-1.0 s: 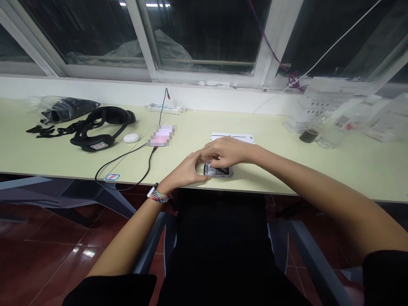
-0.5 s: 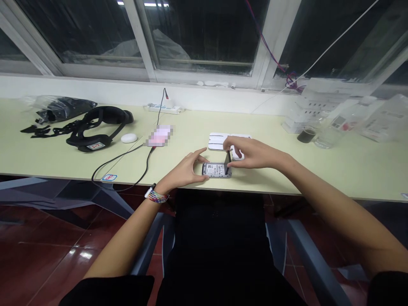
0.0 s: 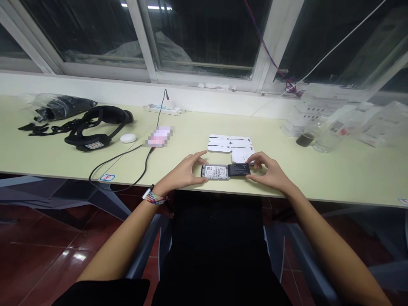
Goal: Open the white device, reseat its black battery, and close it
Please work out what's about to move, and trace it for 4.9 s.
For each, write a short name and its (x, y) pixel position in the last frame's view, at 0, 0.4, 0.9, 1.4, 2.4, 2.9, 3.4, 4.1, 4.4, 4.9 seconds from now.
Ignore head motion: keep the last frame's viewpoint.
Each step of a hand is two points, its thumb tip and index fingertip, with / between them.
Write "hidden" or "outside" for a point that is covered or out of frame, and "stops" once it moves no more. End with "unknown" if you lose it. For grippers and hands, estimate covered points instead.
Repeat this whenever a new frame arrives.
black battery: (239, 170) (237, 171) (237, 170) (237, 171) (237, 170) (237, 170) (231, 168) (216, 170) stops
white back cover with blue sticker: (242, 156) (242, 156) (242, 156) (242, 156) (242, 156) (242, 156) (242, 156) (242, 156) (242, 156) (234, 162)
right hand: (247, 175)/(249, 163) (247, 176)/(247, 165) (246, 176)/(246, 165) (246, 176)/(246, 164) (246, 176)/(246, 165) (246, 177)/(246, 165) (239, 172)/(238, 158) (210, 175)/(210, 172) (219, 178)/(212, 171) (238, 160)/(233, 161)

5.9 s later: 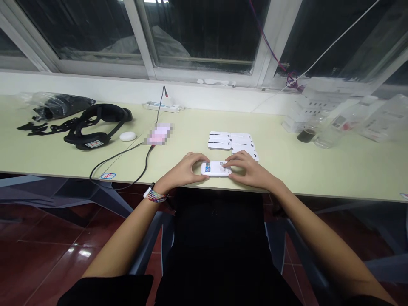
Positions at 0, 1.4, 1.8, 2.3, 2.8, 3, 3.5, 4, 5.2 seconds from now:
white pocket device: (216, 169) (219, 170) (219, 169) (217, 167) (219, 150) (221, 125) (220, 129) (220, 132) (220, 136)
white pocket device: (219, 144) (219, 144) (219, 144) (219, 144) (219, 144) (219, 144) (219, 144) (219, 148) (219, 154)
white pocket device: (220, 135) (220, 135) (220, 135) (220, 135) (220, 135) (220, 135) (220, 135) (220, 140) (220, 144)
left hand: (208, 177)/(209, 165) (209, 173)/(210, 159) (210, 167)/(207, 160) (207, 174)/(209, 169) (217, 156)/(223, 149) (221, 132)/(225, 127) (224, 129)/(226, 127) (225, 140)/(226, 134) (224, 144)/(226, 138)
right hand: (229, 176)/(221, 170) (227, 176)/(225, 159) (230, 165)/(229, 166) (227, 174)/(223, 173) (247, 158)/(241, 158) (243, 160)/(239, 154) (238, 149)/(237, 143) (233, 143)/(233, 140) (235, 145)/(234, 141)

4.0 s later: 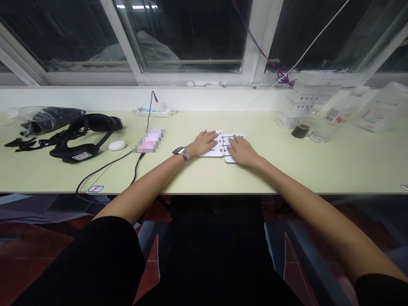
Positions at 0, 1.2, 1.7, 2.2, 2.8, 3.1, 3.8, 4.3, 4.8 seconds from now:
white pocket device: (212, 151) (212, 158) (210, 157) (207, 177) (205, 169) (206, 172) stops
left hand: (218, 143)/(220, 136) (218, 147)/(219, 140) (212, 150)/(214, 146) (208, 183)/(213, 174) (205, 158)/(209, 161) (211, 179)/(216, 164) (207, 179)/(215, 156) stops
right hand: (226, 146)/(227, 142) (228, 147)/(228, 142) (222, 156)/(217, 151) (220, 182)/(210, 174) (218, 177)/(210, 160) (218, 179)/(211, 169) (220, 173)/(221, 176) (219, 173)/(217, 178) (223, 172)/(221, 174)

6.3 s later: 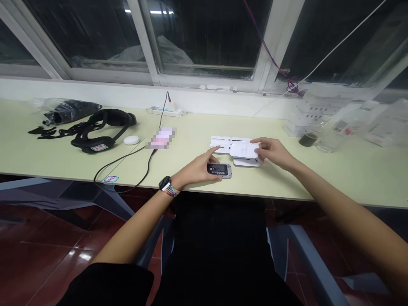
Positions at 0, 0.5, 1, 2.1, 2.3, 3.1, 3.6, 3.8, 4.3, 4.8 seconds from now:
black battery: (217, 169) (218, 169) (217, 169) (215, 170) (216, 170) (220, 173) (218, 170) (223, 166) (238, 169) (241, 171)
left hand: (223, 179)/(221, 146) (213, 180)/(215, 153) (209, 178)/(214, 153) (210, 178)/(214, 153) (210, 177)/(213, 151) (209, 177)/(211, 150) (210, 177)/(212, 151) stops
right hand: (255, 150)/(251, 147) (258, 159)/(251, 154) (251, 156)/(249, 155) (220, 171)/(217, 175) (213, 170)/(214, 171) (212, 171)/(213, 169) (212, 167)/(215, 165) (217, 167)/(219, 163) (246, 172)/(248, 162) (249, 176)/(250, 166)

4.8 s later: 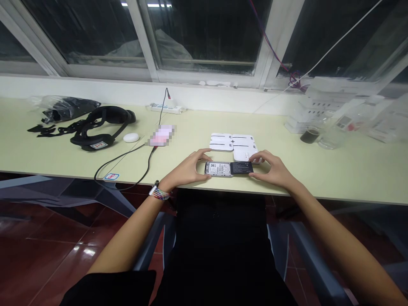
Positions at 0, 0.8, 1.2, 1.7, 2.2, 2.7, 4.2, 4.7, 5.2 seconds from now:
white back cover with blue sticker: (245, 154) (245, 154) (245, 154) (245, 154) (245, 154) (245, 154) (218, 166) stops
black battery: (242, 167) (241, 168) (241, 168) (241, 168) (236, 165) (221, 162) hidden hidden hidden
left hand: (209, 176)/(213, 150) (210, 176)/(214, 151) (210, 176)/(214, 150) (210, 176)/(214, 151) (210, 176)/(214, 151) (210, 176)/(214, 150) (211, 176)/(214, 160) (211, 176)/(214, 163) (212, 172)/(215, 164)
right hand: (249, 173)/(251, 162) (250, 174)/(250, 163) (250, 174)/(250, 163) (250, 174)/(250, 163) (242, 168)/(243, 150) (214, 168)/(211, 150) (219, 162)/(217, 162) (229, 177)/(224, 169) (229, 174)/(223, 168)

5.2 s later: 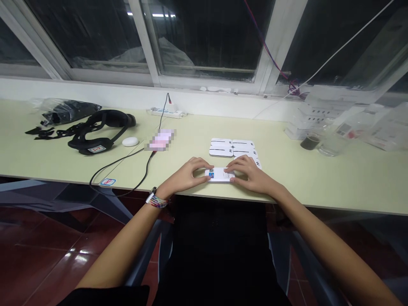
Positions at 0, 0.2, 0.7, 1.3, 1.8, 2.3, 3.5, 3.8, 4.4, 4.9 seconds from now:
white pocket device: (221, 142) (221, 142) (221, 142) (221, 142) (221, 142) (221, 142) (222, 150) stops
white pocket device: (220, 175) (220, 176) (221, 175) (221, 176) (216, 175) (222, 132) (223, 141) stops
white pocket device: (221, 150) (221, 150) (221, 150) (221, 150) (221, 150) (221, 150) (222, 161) (223, 163) (222, 165) (223, 175)
left hand: (212, 178)/(216, 170) (212, 179)/(215, 171) (212, 178)/(218, 164) (214, 175)/(211, 176) (213, 184)/(216, 173) (221, 138)/(225, 131) (228, 150)/(231, 146) (228, 152)/(231, 147) (221, 171)/(225, 165) (218, 177)/(223, 175)
right hand: (229, 180)/(223, 175) (229, 179)/(224, 176) (229, 182)/(226, 169) (232, 177)/(229, 179) (228, 184)/(220, 177) (244, 166)/(239, 158) (237, 147)/(235, 145) (238, 150)/(236, 148) (230, 175)/(223, 171) (231, 183)/(222, 174)

